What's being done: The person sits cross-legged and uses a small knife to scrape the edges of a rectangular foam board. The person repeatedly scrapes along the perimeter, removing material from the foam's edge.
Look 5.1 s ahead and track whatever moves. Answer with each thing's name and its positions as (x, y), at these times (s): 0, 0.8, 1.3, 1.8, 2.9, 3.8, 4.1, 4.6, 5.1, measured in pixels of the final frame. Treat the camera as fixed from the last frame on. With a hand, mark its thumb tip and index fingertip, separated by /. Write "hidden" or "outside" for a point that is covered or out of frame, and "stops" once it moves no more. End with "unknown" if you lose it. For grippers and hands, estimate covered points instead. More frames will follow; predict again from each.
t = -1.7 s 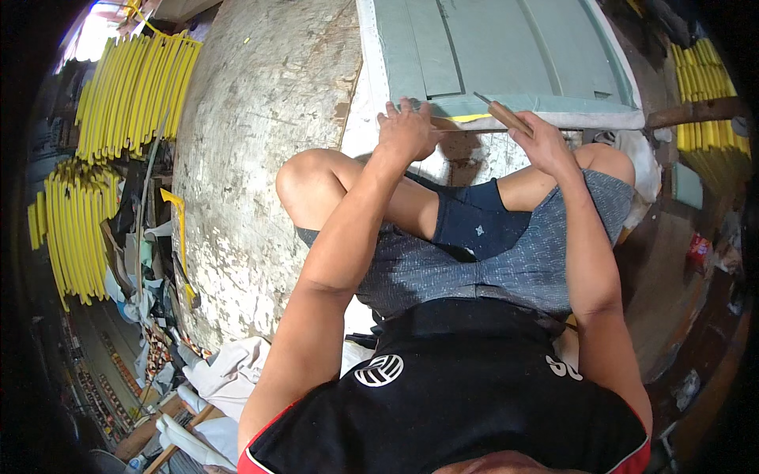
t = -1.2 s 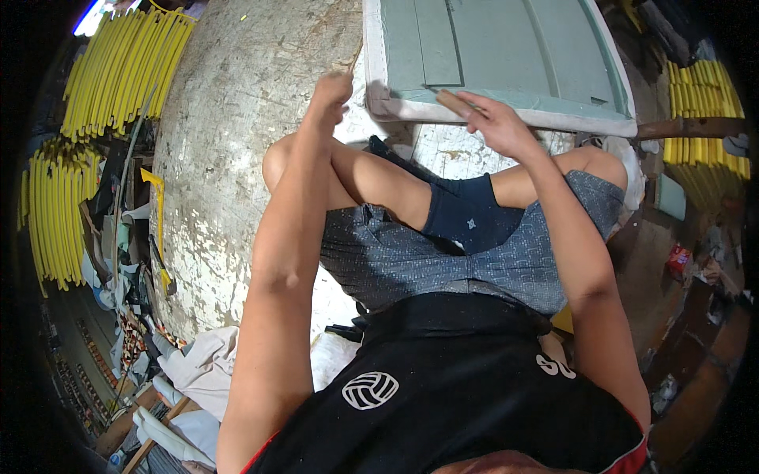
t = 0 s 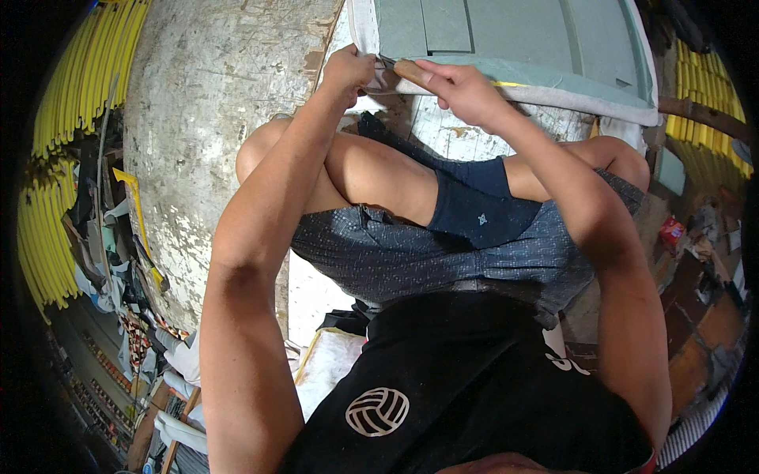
right hand: (423, 78)/(416, 61) (422, 83)/(411, 60) (416, 86)/(410, 64) (426, 65)/(421, 50) (424, 61)/(415, 54) (415, 69)/(414, 49) (416, 71)/(415, 59) (414, 77)/(415, 59) (402, 92)/(403, 68)

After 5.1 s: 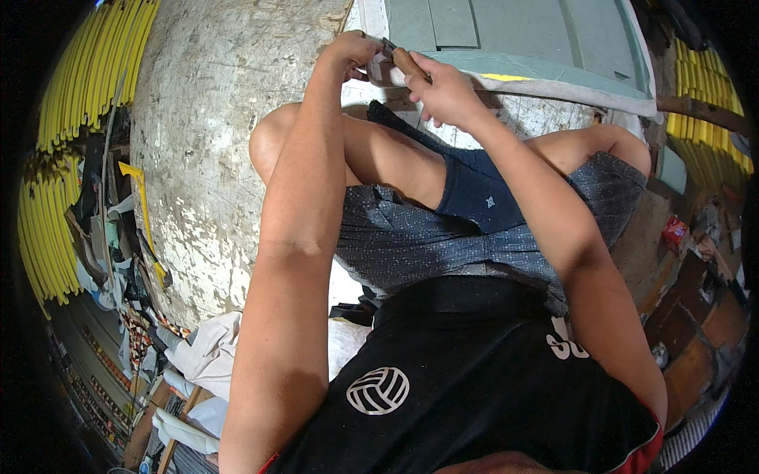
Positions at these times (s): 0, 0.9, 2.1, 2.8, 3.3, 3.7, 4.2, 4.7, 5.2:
small wooden-handled knife: (406, 63) (447, 83) (420, 37) (418, 41) (417, 39) (417, 37) (415, 46) (418, 39) (418, 40)
left hand: (382, 47)/(379, 50) (388, 48)/(373, 44) (389, 43)/(385, 40) (390, 43)/(381, 42) (384, 34)/(378, 36) (385, 31)/(379, 34) (387, 32)/(383, 36) (386, 32)/(380, 37) (382, 30)/(376, 35)
right hand: (411, 81)/(411, 60) (451, 103)/(454, 74) (438, 40)/(427, 28) (432, 42)/(423, 32) (431, 39)/(427, 34) (427, 38)/(424, 33) (425, 50)/(424, 32) (432, 41)/(427, 31) (429, 48)/(422, 28)

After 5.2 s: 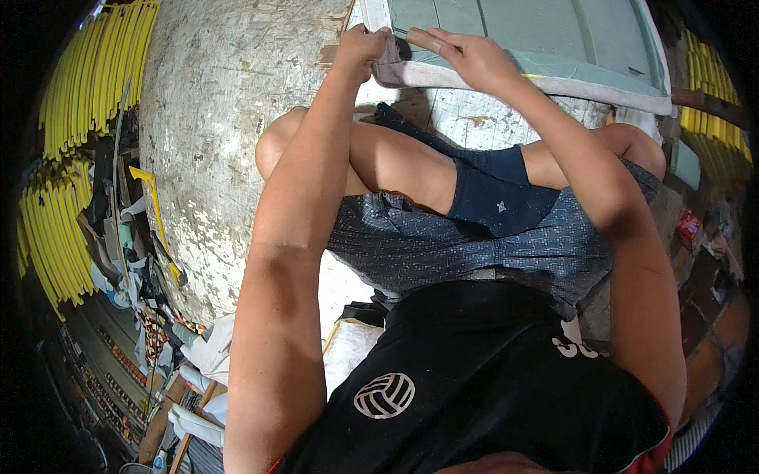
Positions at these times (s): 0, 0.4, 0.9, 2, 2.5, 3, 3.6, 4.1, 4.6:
small wooden-handled knife: (422, 39) (428, 43) (419, 42) (411, 47) (436, 29) (423, 22) (417, 20) (416, 29) (423, 23)
left hand: (385, 29)/(380, 34) (387, 34)/(377, 34) (385, 34)/(374, 35) (374, 28)/(385, 30) (380, 19)/(370, 22) (392, 27)/(391, 29) (393, 35)/(388, 37) (391, 31)/(376, 31) (385, 21)/(375, 24)
right hand: (434, 48)/(426, 26) (439, 54)/(442, 35) (431, 55)/(435, 36) (423, 70)/(401, 45) (448, 43)/(450, 20) (435, 24)/(430, 14) (420, 19)/(421, 20) (430, 26)/(424, 24) (430, 24)/(427, 18)

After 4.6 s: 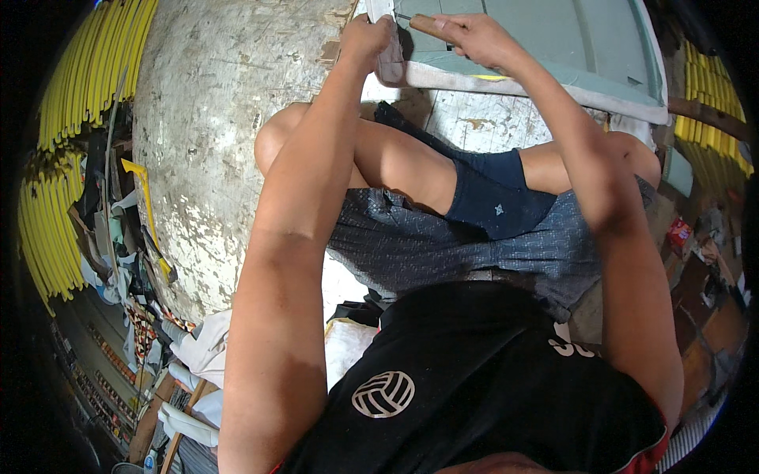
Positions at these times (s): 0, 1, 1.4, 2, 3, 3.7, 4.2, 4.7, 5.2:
small wooden-handled knife: (427, 25) (426, 24) (424, 20) (424, 31) (422, 16) (406, 24) (417, 18) (416, 24) (416, 26)
right hand: (435, 26)/(431, 20) (431, 20)/(426, 23) (435, 22)/(429, 8) (430, 40)/(436, 24) (424, 14)/(419, 15) (417, 21)/(412, 23) (426, 22)/(428, 10) (421, 28)/(426, 18) (424, 29)/(427, 21)

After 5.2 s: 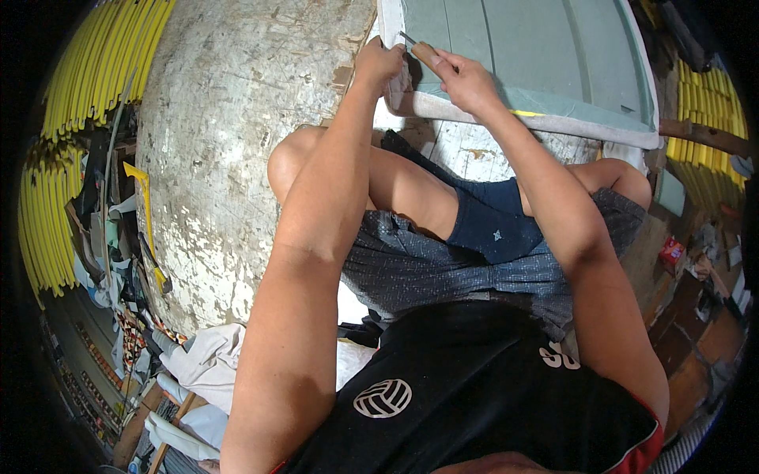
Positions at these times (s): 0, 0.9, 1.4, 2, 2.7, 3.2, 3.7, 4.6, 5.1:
small wooden-handled knife: (426, 55) (422, 52) (421, 51) (410, 48) (449, 49) (435, 40) (435, 38) (436, 39) (429, 46)
left hand: (399, 46)/(389, 43) (395, 51)/(396, 44) (388, 54)/(393, 44) (374, 46)/(379, 43) (380, 33)/(357, 32) (405, 46)/(385, 48) (405, 51)/(388, 47) (415, 50)/(390, 25) (412, 54)/(395, 30)
right hand: (433, 59)/(435, 50) (431, 65)/(428, 43) (423, 64)/(422, 44) (417, 80)/(405, 53) (463, 56)/(461, 48) (449, 36)/(437, 30) (446, 34)/(436, 29) (448, 47)/(450, 36) (438, 51)/(440, 40)

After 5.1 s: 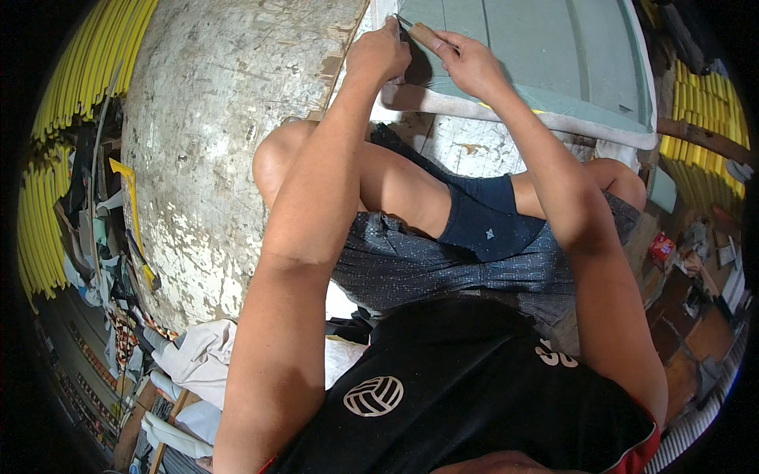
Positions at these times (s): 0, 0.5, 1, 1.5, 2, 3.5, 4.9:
small wooden-handled knife: (425, 36) (423, 36) (412, 34) (412, 36) (409, 35) (426, 19) (432, 25)
left hand: (406, 43)/(389, 18) (409, 41)/(391, 18) (402, 48)/(387, 25) (406, 45)/(388, 26) (396, 41)/(377, 15) (376, 11)/(370, 11) (391, 12)/(374, 12)
right hand: (434, 42)/(436, 30) (434, 41)/(433, 37) (427, 52)/(424, 29) (426, 54)/(417, 35) (421, 47)/(419, 29) (440, 20)/(437, 15) (437, 26)/(439, 22)

